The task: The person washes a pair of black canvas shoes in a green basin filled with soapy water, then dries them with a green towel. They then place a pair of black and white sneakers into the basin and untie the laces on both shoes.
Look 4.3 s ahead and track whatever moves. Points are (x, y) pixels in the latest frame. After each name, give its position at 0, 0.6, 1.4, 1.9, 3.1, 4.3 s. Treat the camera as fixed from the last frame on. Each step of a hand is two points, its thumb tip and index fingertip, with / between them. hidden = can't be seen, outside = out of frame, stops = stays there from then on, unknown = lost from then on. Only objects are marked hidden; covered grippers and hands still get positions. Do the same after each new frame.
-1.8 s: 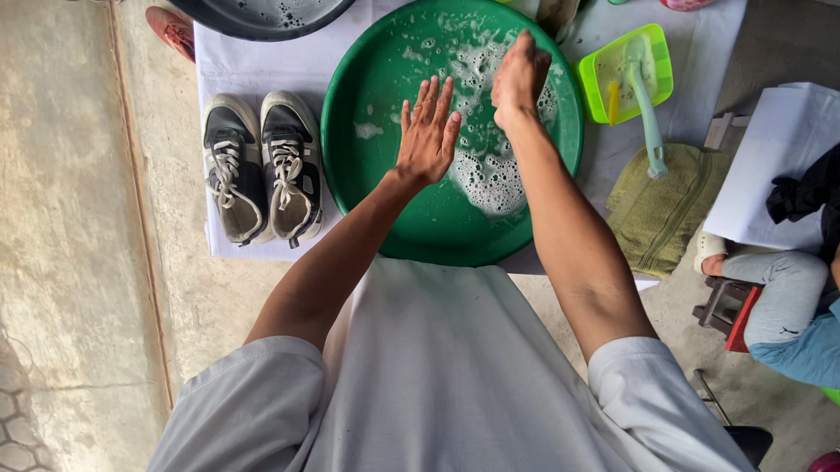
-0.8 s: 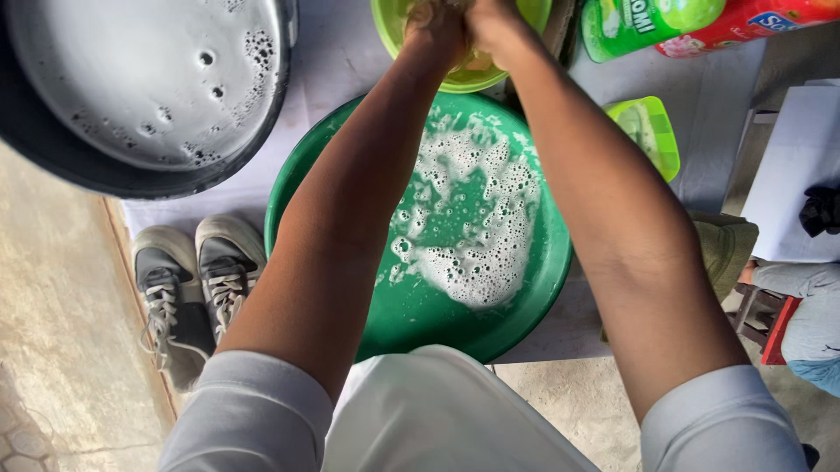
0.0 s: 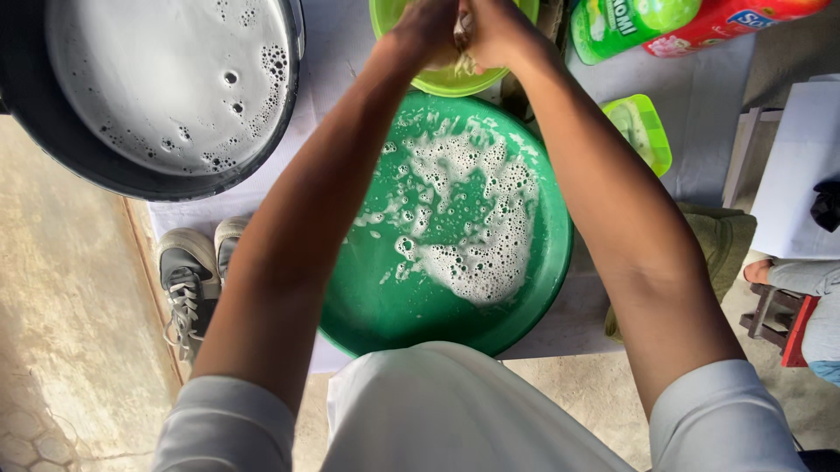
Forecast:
bundle of white shoelaces: (463, 45) (498, 147) (491, 188) (488, 204) (487, 180) (478, 202)
left hand: (456, 55)/(463, 13) (487, 186)/(492, 161) (473, 261)/(465, 211) (463, 287)/(450, 246) (447, 308)/(454, 293) (446, 290)/(460, 279)
right hand: (468, 48)/(461, 29) (581, 149)/(532, 148) (492, 183)/(443, 180) (490, 199)/(470, 194) (486, 185)/(482, 192) (504, 180)/(498, 210)

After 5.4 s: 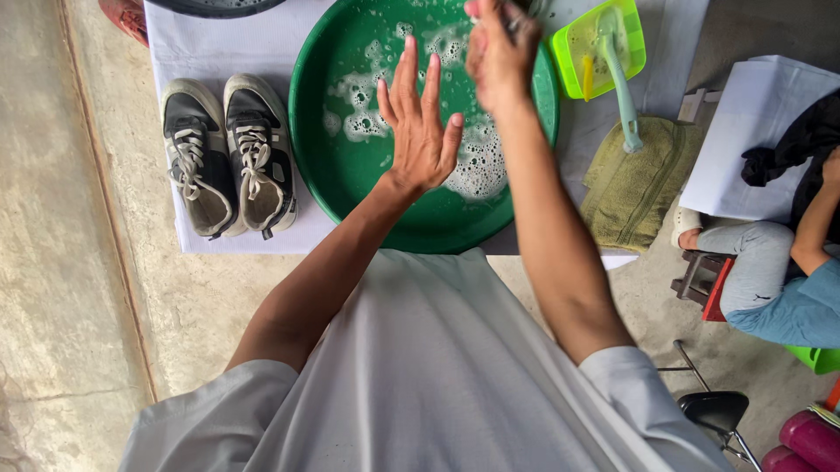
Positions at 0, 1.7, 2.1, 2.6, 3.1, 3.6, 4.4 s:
green plastic basin: (425, 121) (425, 121) (425, 121) (417, 123) (418, 112) (440, 5) outside
left hand: (458, 115)/(435, 60) (395, 151)/(394, 146) (328, 196)/(289, 195) (310, 204)/(303, 210) (277, 196)/(247, 181) (262, 90)/(220, 58) outside
right hand: (486, 6)/(481, 16) outside (552, 163)/(568, 152) (531, 167)/(531, 173) (563, 174)/(564, 175) (652, 7)/(659, 1) outside

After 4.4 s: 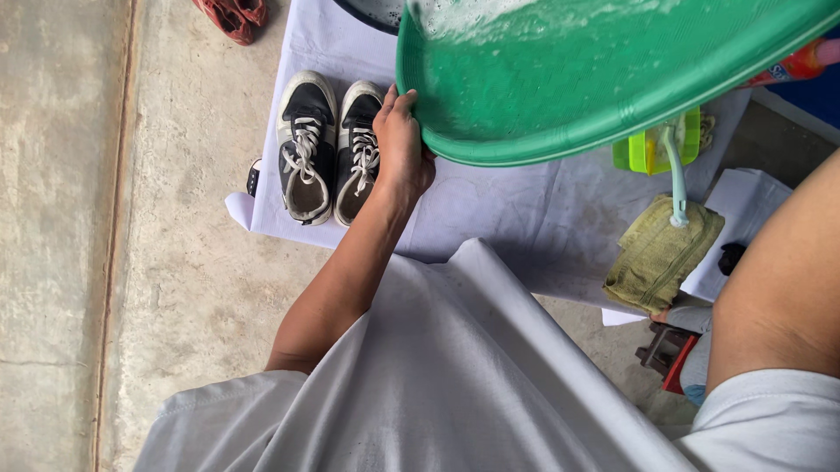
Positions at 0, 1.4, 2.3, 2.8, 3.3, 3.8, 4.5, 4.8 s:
green plastic basin: (597, 52) (541, 294) (520, 245) stops
laceless black canvas shoe: hidden (271, 267) (271, 267) (271, 267) (306, 234) (294, 249) outside outside
laceless black canvas shoe: hidden (296, 275) (296, 275) (296, 275) (321, 245) (312, 252) outside outside
left hand: (410, 93)/(415, 73) (409, 310)/(388, 279) (400, 391)/(403, 378) (315, 324)/(315, 315) (322, 276)/(323, 269) (320, 273)/(321, 267) outside outside
right hand: (804, 79)/(808, 63) (602, 370)/(620, 350) (468, 372)/(467, 363) (361, 315)/(359, 310) (337, 274)/(341, 264) (334, 272)/(335, 263) outside/(382, 461) outside

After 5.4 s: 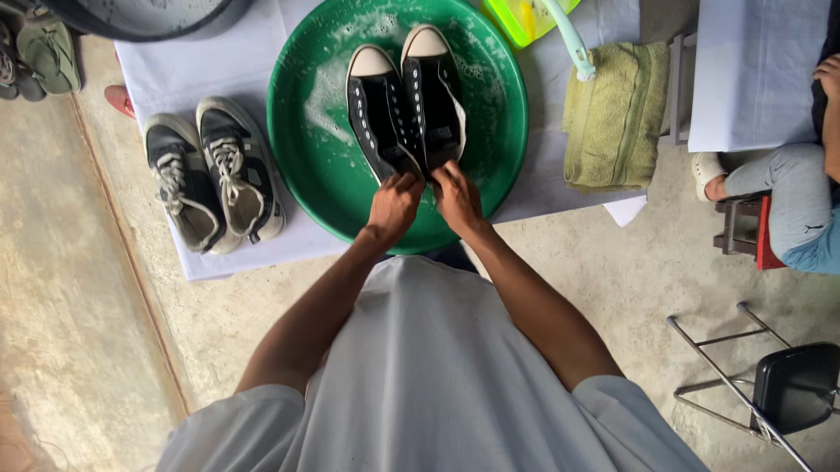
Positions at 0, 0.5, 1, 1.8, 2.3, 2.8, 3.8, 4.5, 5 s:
laceless black canvas shoe: (434, 100) (438, 99) (438, 99) (438, 99) (438, 99) (438, 99) (438, 99) (469, 113) (451, 121)
olive green towel: (614, 115) (614, 115) (613, 113) (748, 157) (759, 181) (707, 124) (614, 121) (593, 116) (582, 114)
left hand: (415, 193)/(418, 190) (444, 186)/(444, 177) (581, 140)/(561, 116) unknown
right hand: (434, 185)/(433, 174) (552, 141)/(586, 124) (613, 130)/(611, 128) outside outside (672, 237)/(664, 230) (556, 207)/(571, 222) (490, 182)/(500, 199) (462, 121)/(464, 96)

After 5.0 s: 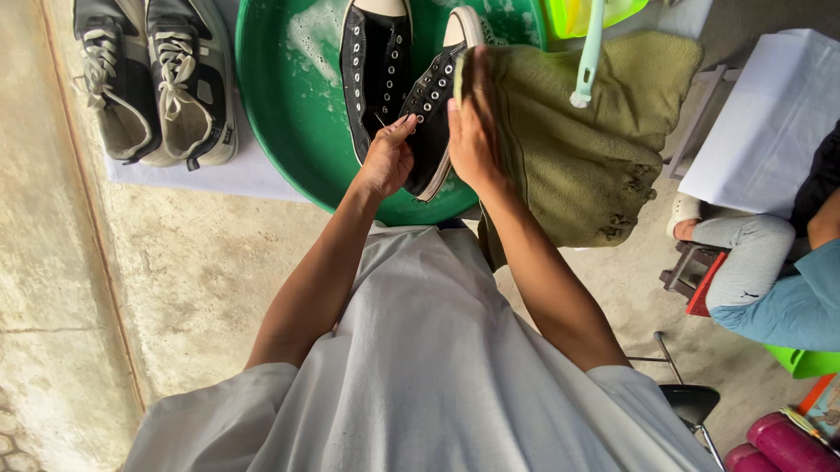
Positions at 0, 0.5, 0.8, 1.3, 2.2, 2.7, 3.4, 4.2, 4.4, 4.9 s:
laceless black canvas shoe: (434, 102) (419, 100) (407, 100) (433, 115) (472, 94) (472, 93) (466, 71) (460, 86) (456, 95) (490, 107)
olive green towel: (577, 142) (574, 139) (541, 129) (568, 138) (587, 152) (582, 138) (572, 150) (577, 147) (596, 141) (607, 137)
left hand: (411, 117)/(419, 120) (410, 108)/(421, 105) (422, 102)/(433, 103) (428, 105)/(441, 103) (463, 74)/(477, 76) (453, 58)/(457, 77) (436, 56)/(447, 74) (419, 62)/(436, 73) (411, 65)/(429, 74) (466, 103)/(457, 109)
right hand: (448, 105)/(458, 75) (480, 146)/(470, 140) (432, 131)/(439, 100) (497, 117)/(498, 106) (475, 161)/(484, 135) (469, 137)/(474, 109) (443, 169)/(457, 125) (451, 212)/(455, 208) (533, 167)/(512, 161) (497, 119)/(512, 79)

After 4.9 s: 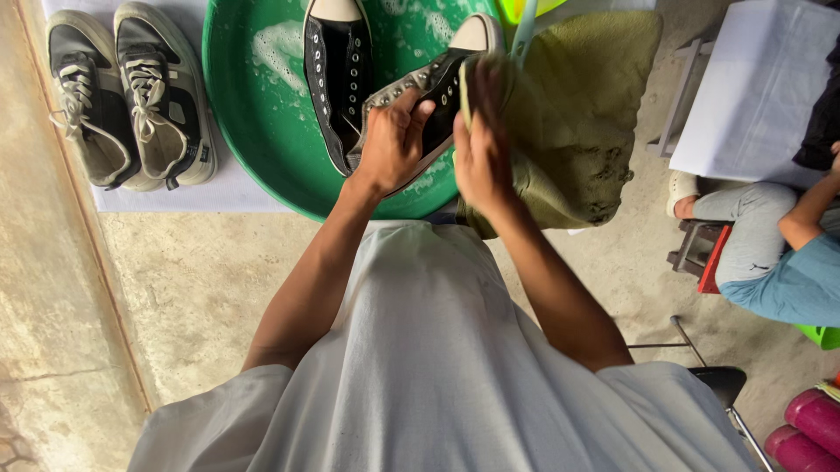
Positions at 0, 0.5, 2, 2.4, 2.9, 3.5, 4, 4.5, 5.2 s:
laceless black canvas shoe: (433, 102) (431, 116) (433, 83) (448, 104) (419, 89) (424, 77) (436, 90) (441, 108) (434, 104)
olive green towel: (571, 125) (580, 124) (575, 141) (579, 139) (579, 132) (571, 124) (566, 124) (564, 123) (551, 139)
left hand: (430, 104)/(423, 111) (447, 146)/(442, 139) (390, 126)/(401, 90) (424, 103)/(403, 132) (437, 69)/(437, 97) (417, 61)/(433, 77) (439, 91)/(445, 113) (433, 91)/(440, 110) (404, 73)/(440, 77)
right hand: (462, 116)/(473, 77) (493, 63)/(509, 21) (563, 116)/(571, 107) (550, 123)/(562, 104) (553, 135)/(541, 125) (565, 114)/(542, 122) (466, 112)/(468, 74) (473, 135)/(464, 124) (426, 202)/(424, 170)

